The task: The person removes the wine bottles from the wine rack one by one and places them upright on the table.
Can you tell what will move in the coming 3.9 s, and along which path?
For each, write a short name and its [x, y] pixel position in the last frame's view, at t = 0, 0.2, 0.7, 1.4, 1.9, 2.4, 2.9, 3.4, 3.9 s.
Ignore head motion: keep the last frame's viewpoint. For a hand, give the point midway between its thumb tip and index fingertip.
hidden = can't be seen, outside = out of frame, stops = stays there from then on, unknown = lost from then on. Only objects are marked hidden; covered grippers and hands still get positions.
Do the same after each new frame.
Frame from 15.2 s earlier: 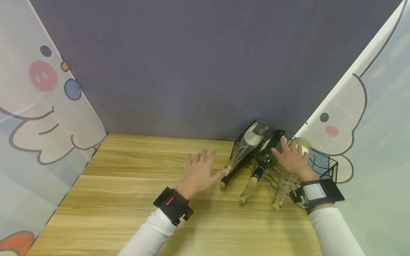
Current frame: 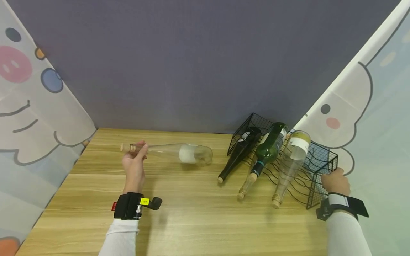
clear corked glass bottle with white label: [174, 152] [174, 152] [176, 153] [175, 147] [189, 150] [194, 152] [189, 154] [193, 162] [191, 169]
left hand: [140, 145] [139, 147] [144, 149] [166, 152] [194, 167] [199, 176] [195, 173] [200, 166] [197, 159]

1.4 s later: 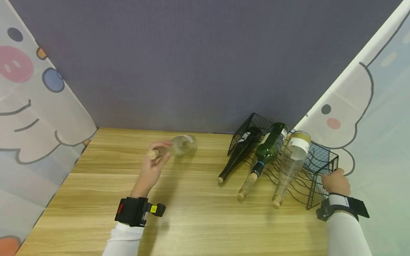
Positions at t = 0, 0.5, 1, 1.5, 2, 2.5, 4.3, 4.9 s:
clear corked glass bottle with white label: [176, 147] [190, 150] [194, 152] [190, 153] [193, 162] [191, 168] [204, 178] [200, 173]
left hand: [166, 152] [195, 167] [199, 176] [195, 172] [200, 166] [197, 159] [213, 177] [207, 171]

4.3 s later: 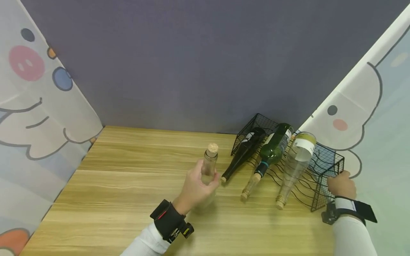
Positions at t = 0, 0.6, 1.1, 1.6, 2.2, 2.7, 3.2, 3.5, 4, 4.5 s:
clear corked glass bottle with white label: [207, 177] [203, 172] [197, 163] [182, 150] [174, 144] [163, 140] [154, 134] [148, 131] [133, 128] [129, 126]
left hand: [216, 175] [211, 170] [203, 159] [185, 145] [173, 137] [161, 126] [149, 119] [142, 115] [126, 109] [122, 106]

